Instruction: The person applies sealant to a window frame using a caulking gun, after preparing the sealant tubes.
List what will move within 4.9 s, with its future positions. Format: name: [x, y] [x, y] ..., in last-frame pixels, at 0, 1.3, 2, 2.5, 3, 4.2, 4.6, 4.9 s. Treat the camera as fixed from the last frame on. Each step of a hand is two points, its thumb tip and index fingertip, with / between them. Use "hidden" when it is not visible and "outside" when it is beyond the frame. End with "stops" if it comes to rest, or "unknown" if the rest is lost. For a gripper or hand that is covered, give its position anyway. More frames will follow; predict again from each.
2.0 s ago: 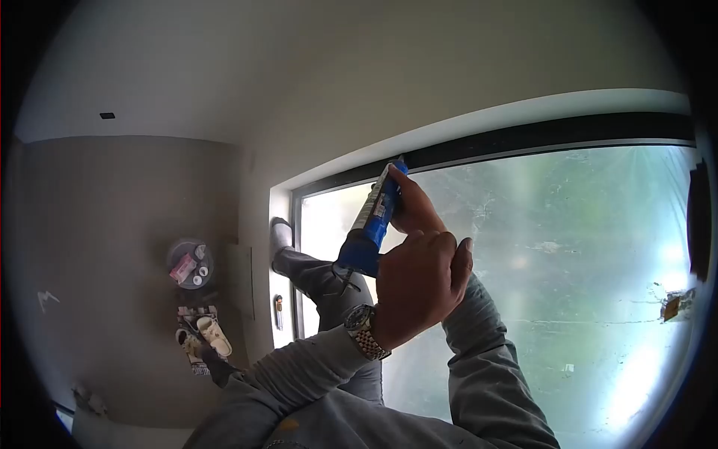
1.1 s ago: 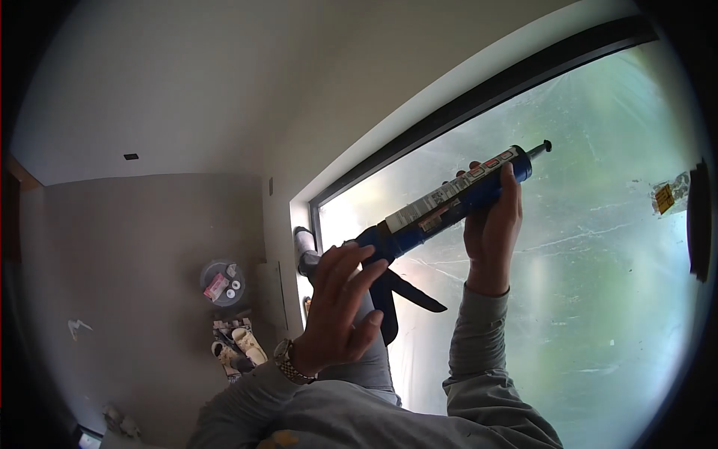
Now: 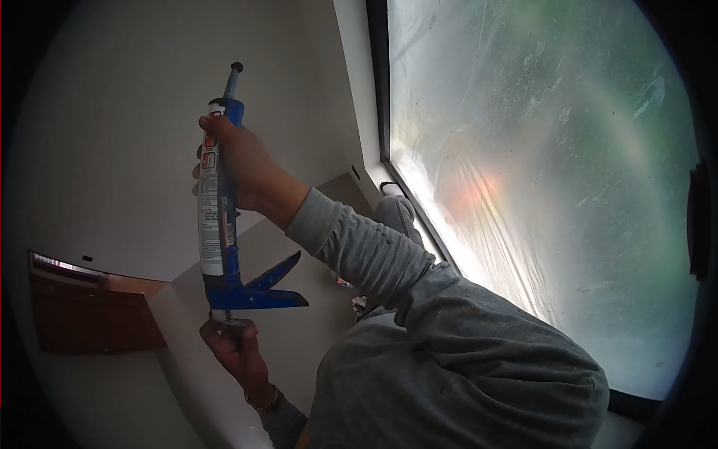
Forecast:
blue caulking gun: [229, 230] [219, 225] [239, 232] [210, 270] [211, 218] [227, 185] [237, 261] [240, 242]
white and orange sealant tube: [211, 193] [206, 196] [208, 208] [178, 254] [187, 187] [190, 158] [201, 240] [215, 210]
left hand: [242, 326]/[228, 319] [235, 291]/[232, 314] [267, 296]/[263, 321] [204, 265]/[198, 236] [205, 267]/[215, 241] [251, 272]/[232, 247] [223, 252]/[213, 212] [226, 221]/[229, 197]
right hand: [205, 121]/[206, 132] [192, 138]/[204, 132] [179, 147]/[197, 141] [128, 235]/[140, 208] [145, 122]/[155, 135] [166, 66]/[169, 88] [157, 242]/[160, 206] [171, 195]/[182, 177]

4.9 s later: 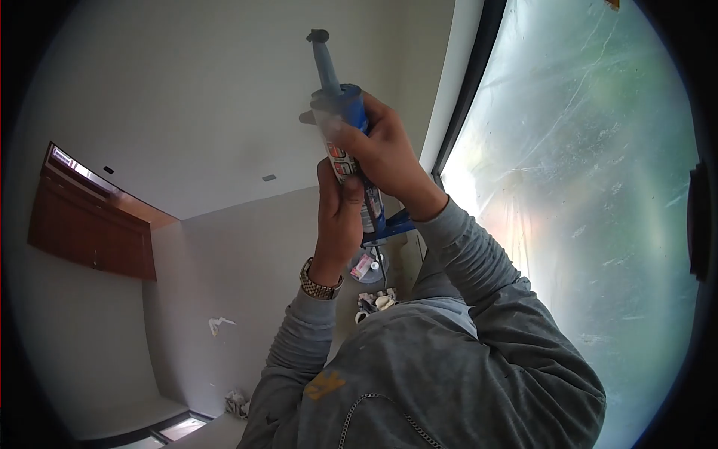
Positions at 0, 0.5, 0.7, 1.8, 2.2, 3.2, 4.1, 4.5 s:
blue caulking gun: [371, 200] [375, 182] [355, 195] [379, 206] [388, 203] [440, 162] [454, 177] [454, 179]
white and orange sealant tube: [343, 161] [283, 156] [299, 171] [259, 199] [295, 210] [419, 117] [444, 131] [446, 131]
left hand: [347, 175]/[347, 153] [256, 151]/[284, 141] [273, 147]/[299, 145] [233, 183]/[243, 179] [272, 195]/[272, 188] [428, 120]/[417, 109] [452, 127]/[446, 121] [453, 127]/[447, 123]
right hand: [321, 125]/[320, 113] [354, 141]/[351, 113] [343, 197]/[341, 169] [361, 191]/[370, 174] [375, 191]/[384, 174] [439, 153]/[444, 146] [450, 171]/[454, 167] [449, 172]/[454, 168]

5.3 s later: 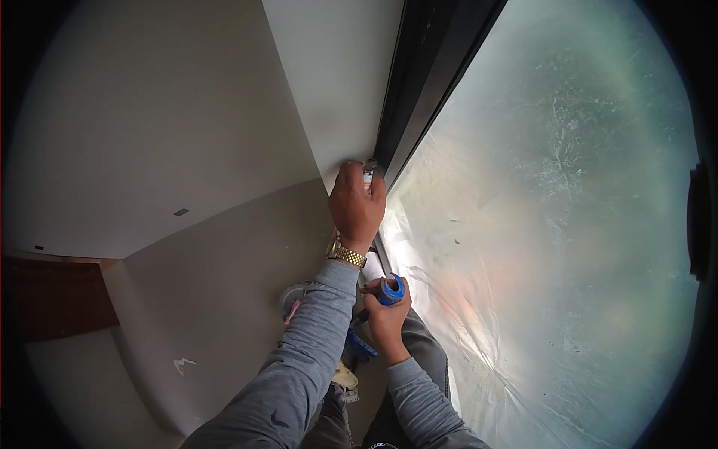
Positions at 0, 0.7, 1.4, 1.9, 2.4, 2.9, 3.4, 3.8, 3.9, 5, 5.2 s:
white and orange sealant tube: [361, 187] [375, 134] hidden [270, 171] [342, 178] [353, 178] [350, 186] [351, 185] [351, 185] outside hidden
left hand: [377, 174]/[363, 171] [395, 114]/[375, 113] unknown
right hand: [368, 295]/[379, 285] [370, 287]/[381, 279] [373, 281]/[387, 275] stops

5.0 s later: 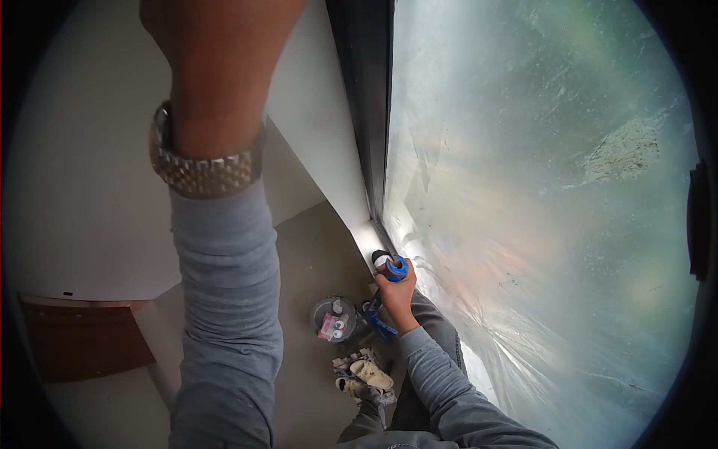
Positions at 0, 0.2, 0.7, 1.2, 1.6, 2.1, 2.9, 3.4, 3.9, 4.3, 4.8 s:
blue caulking gun: [379, 296] [378, 297] [338, 342] outside hidden hidden outside outside outside outside outside
white and orange sealant tube: [208, 126] [122, 86] [220, 361] hidden hidden hidden outside outside outside hidden hidden
right hand: [379, 273]/[388, 267] [378, 272]/[387, 266] [337, 326]/[338, 310] unknown

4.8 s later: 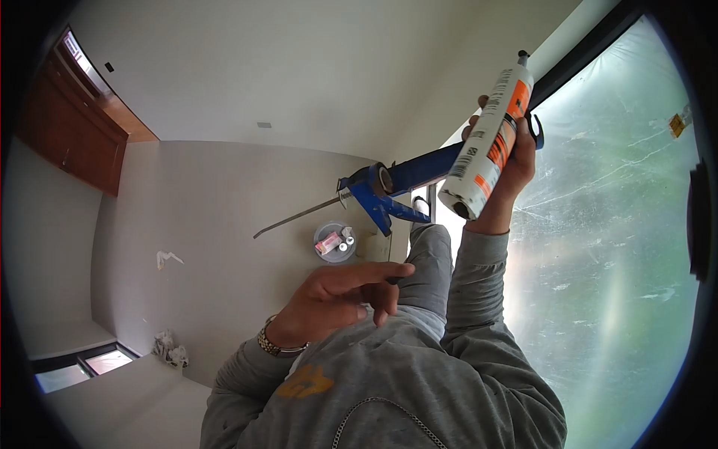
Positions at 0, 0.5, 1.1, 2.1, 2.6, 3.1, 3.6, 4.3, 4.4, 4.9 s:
blue caulking gun: [421, 171] [467, 215] [458, 207] [461, 201] [465, 207] [477, 189] [466, 208] [462, 197] [462, 196] [466, 189]
white and orange sealant tube: [491, 140] [562, 200] [550, 194] [545, 191] [549, 197] [551, 190] [544, 203] stops
left hand: [360, 318]/[410, 265] [366, 280]/[379, 221] [394, 265]/[390, 208] [359, 248]/[366, 200] [378, 254]/[393, 204] [299, 237]/[377, 229] [411, 252]/[395, 187] [356, 247]/[381, 178] [363, 246]/[383, 177] [333, 256]/[362, 223]
right hand: [529, 127]/[500, 93] [586, 200]/[568, 138] [589, 197]/[559, 131] [580, 190]/[543, 135] [580, 187]/[548, 141] [590, 184]/[569, 142] [583, 199]/[562, 148] [589, 200]/[558, 140] [590, 205]/[560, 140] [586, 193]/[558, 138]

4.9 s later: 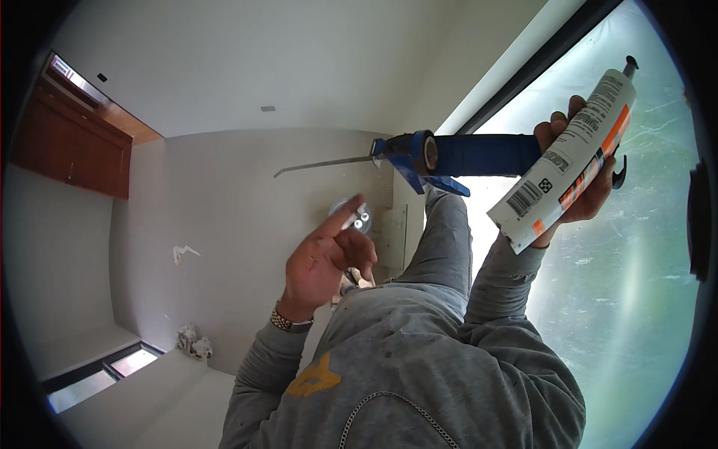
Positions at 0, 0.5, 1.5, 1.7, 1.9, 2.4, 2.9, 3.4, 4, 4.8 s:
blue caulking gun: [477, 155] [460, 172] [309, 243] [370, 221] [455, 185] [503, 215] [525, 223] [480, 239] [416, 297] [365, 306]
white and orange sealant tube: [567, 163] [532, 155] [253, 211] [184, 235] [191, 260] [236, 319] [217, 282] [224, 317] [233, 307] [192, 255]
left hand: [333, 239]/[364, 199] [342, 321]/[356, 321] [267, 259]/[257, 216] [203, 252]/[199, 233] [207, 265]/[203, 258] [252, 320]/[243, 318] [231, 284]/[222, 279] [235, 320]/[227, 315] [240, 308]/[237, 305] [199, 262]/[196, 257]
right hand: [612, 159]/[577, 95] [569, 153]/[532, 100] [301, 215]/[313, 183] [415, 186]/[428, 168] [547, 174]/[544, 151] [589, 213]/[588, 182] [581, 203]/[582, 190] [518, 225]/[523, 215] [432, 296]/[438, 296] [392, 297]/[393, 300]

